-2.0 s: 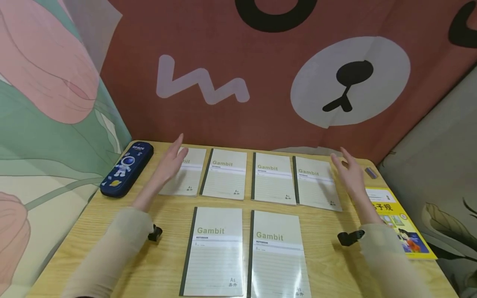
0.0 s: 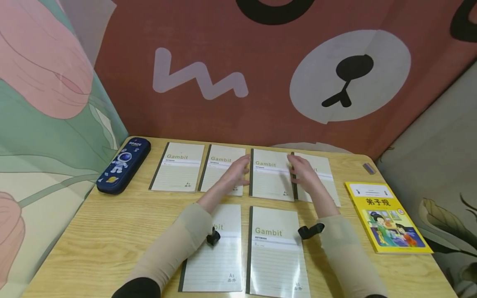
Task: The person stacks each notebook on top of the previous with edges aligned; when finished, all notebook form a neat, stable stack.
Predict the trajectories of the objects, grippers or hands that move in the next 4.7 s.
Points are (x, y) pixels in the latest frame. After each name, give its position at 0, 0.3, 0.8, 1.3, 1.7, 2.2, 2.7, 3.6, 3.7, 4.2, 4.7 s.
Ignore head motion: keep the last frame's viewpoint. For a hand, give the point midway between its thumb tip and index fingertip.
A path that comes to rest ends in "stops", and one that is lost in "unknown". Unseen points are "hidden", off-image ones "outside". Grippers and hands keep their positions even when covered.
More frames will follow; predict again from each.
white Gambit notebook: (271, 175) (271, 175) (263, 167) (237, 162) (226, 166) stops
left hand: (251, 157) (250, 157) (242, 153) (218, 149) (209, 151) stops
right hand: (292, 155) (295, 159) (283, 157) (259, 151) (247, 157) (248, 161) (246, 164) (244, 164) (244, 164) (243, 164) (250, 157)

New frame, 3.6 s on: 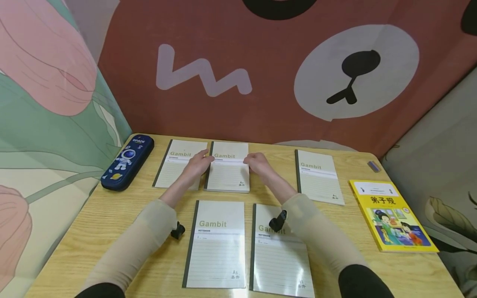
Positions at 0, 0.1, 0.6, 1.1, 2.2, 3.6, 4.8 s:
white Gambit notebook: (281, 247) (281, 247) (281, 247) (281, 247) (281, 247) (281, 245) (261, 185)
left hand: (212, 153) (212, 153) (212, 153) (212, 152) (255, 188) (256, 203) (238, 168)
right hand: (248, 162) (248, 162) (246, 162) (254, 155) (298, 187) (309, 214) (288, 168)

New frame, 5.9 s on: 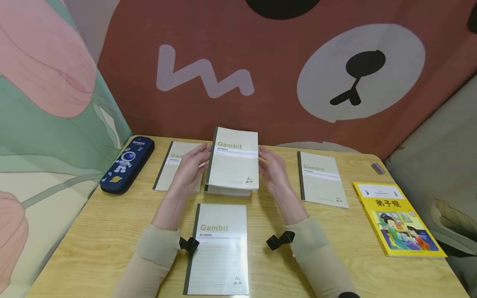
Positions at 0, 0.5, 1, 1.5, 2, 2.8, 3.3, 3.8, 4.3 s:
white Gambit notebook: (233, 157) (230, 161) (230, 164) stops
left hand: (209, 147) (209, 151) (210, 155) (211, 156) (211, 158) (212, 159) (213, 160) (214, 160) (208, 157)
right hand: (261, 149) (257, 153) (256, 155) (254, 157) (253, 159) (251, 162) (252, 162) (254, 162) (257, 162)

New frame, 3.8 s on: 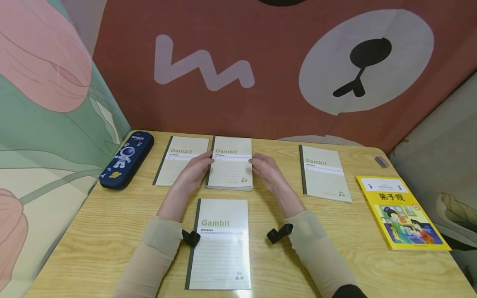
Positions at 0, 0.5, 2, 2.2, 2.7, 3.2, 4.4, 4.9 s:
white Gambit notebook: (219, 242) (219, 242) (219, 241) (220, 241) (221, 236) (222, 215) (229, 155) (231, 149)
left hand: (214, 156) (208, 152) (198, 205) (198, 207) (200, 211) (200, 192) (206, 138) (204, 134)
right hand: (255, 157) (258, 157) (248, 215) (249, 215) (249, 215) (252, 196) (265, 144) (264, 139)

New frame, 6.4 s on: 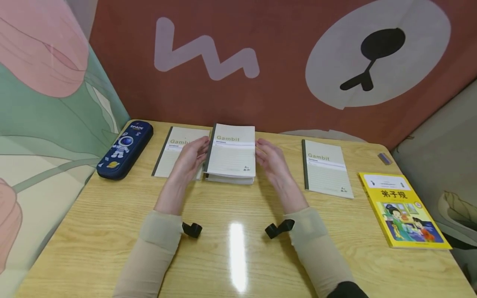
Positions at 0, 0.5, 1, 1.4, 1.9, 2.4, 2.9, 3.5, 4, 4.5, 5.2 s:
white Gambit notebook: (231, 150) (230, 153) (230, 153) (231, 154) (233, 154) (231, 154) (233, 153) (236, 152) (241, 154) stops
right hand: (260, 142) (259, 145) (258, 144) (256, 145) (255, 148) (254, 148) (254, 149) (255, 148) (264, 149) (288, 145) (331, 150)

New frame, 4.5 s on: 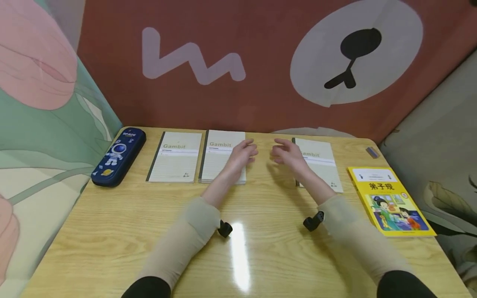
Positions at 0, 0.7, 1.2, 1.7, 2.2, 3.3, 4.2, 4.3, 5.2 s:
white Gambit notebook: (317, 163) (317, 163) (316, 165) (315, 167) (308, 162) (248, 146) (226, 149) (225, 150) (224, 154)
left hand: (256, 142) (285, 148) (296, 148) (298, 155) (289, 153) (227, 139) (204, 143) stops
right hand: (277, 144) (319, 147) (336, 153) (334, 158) (328, 156) (275, 140) (254, 142) (253, 144) (250, 146)

